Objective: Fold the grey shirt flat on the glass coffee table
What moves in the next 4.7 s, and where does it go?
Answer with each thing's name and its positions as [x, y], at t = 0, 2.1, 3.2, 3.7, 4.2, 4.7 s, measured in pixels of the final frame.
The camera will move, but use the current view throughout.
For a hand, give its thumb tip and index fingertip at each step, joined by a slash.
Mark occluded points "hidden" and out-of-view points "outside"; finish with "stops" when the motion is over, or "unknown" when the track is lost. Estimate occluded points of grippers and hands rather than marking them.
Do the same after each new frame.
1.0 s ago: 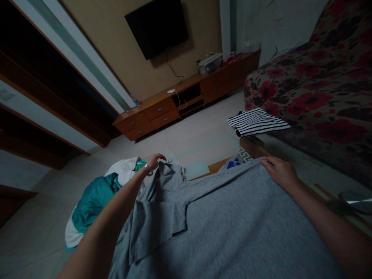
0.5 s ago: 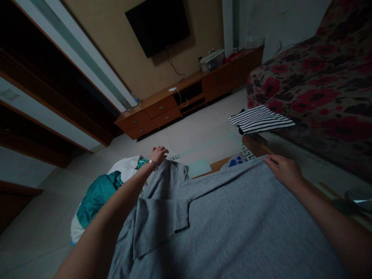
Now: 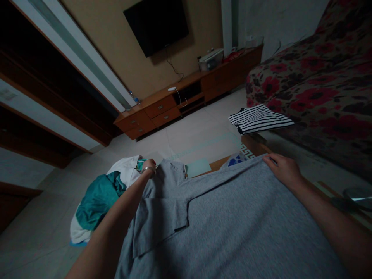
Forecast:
grey shirt: [221, 223] [201, 229] [207, 224] [208, 216] [213, 214] [200, 221]
right hand: [264, 159]/[263, 159] [267, 156]/[264, 157] [266, 160]/[265, 158] [264, 156]/[265, 156] [263, 160]/[262, 157] [276, 147]/[272, 148]

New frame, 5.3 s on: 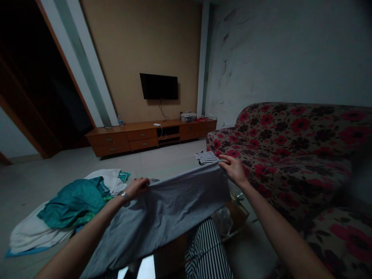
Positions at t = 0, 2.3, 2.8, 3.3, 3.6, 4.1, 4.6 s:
grey shirt: [163, 211] [188, 194] [185, 196] [184, 197] [185, 202] [189, 207] [170, 220]
left hand: [148, 188]/[147, 187] [179, 177]/[182, 173] [186, 184]/[186, 178] [185, 194]/[185, 186] [189, 198]/[187, 191] [189, 219]/[186, 208] outside/[130, 276]

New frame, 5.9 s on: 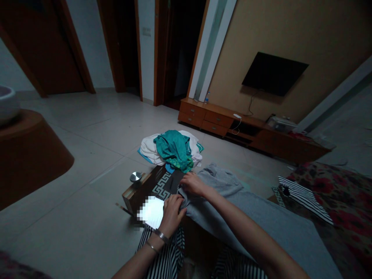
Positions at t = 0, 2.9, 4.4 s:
grey shirt: [247, 221] [246, 229] [251, 233]
left hand: [184, 207]/[185, 202] [214, 234]/[222, 217] [223, 211]/[222, 200]

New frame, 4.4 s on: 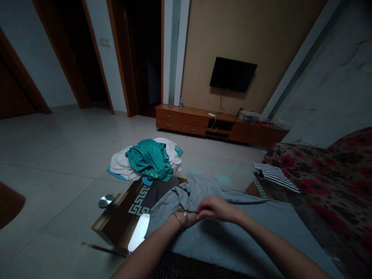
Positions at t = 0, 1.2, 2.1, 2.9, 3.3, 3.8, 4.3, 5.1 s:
grey shirt: [232, 229] [226, 221] [217, 210] [220, 211] [227, 221] [229, 220] [227, 220] [229, 211]
left hand: [205, 214]/[204, 202] [207, 213]/[207, 200] [204, 207]/[200, 193] [202, 203]/[197, 191] unknown
right hand: [200, 212]/[199, 212] [196, 178]/[197, 173] [197, 162]/[199, 161] [210, 153]/[209, 153] [218, 180]/[219, 179] [216, 181]/[213, 177] [219, 173]/[220, 172] [228, 171]/[227, 170]

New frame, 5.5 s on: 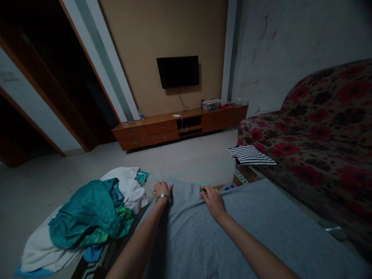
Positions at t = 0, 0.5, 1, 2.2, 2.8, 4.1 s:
grey shirt: [224, 231] [226, 230] [218, 236] [226, 276] [207, 278] [193, 255]
left hand: [169, 184]/[164, 185] [173, 178]/[173, 174] [193, 194]/[192, 185] outside outside [166, 265]/[164, 235]
right hand: [201, 193]/[201, 190] [210, 187]/[206, 183] [261, 189]/[261, 182] [293, 230]/[283, 211] [137, 247]/[133, 236] [166, 190]/[167, 187]

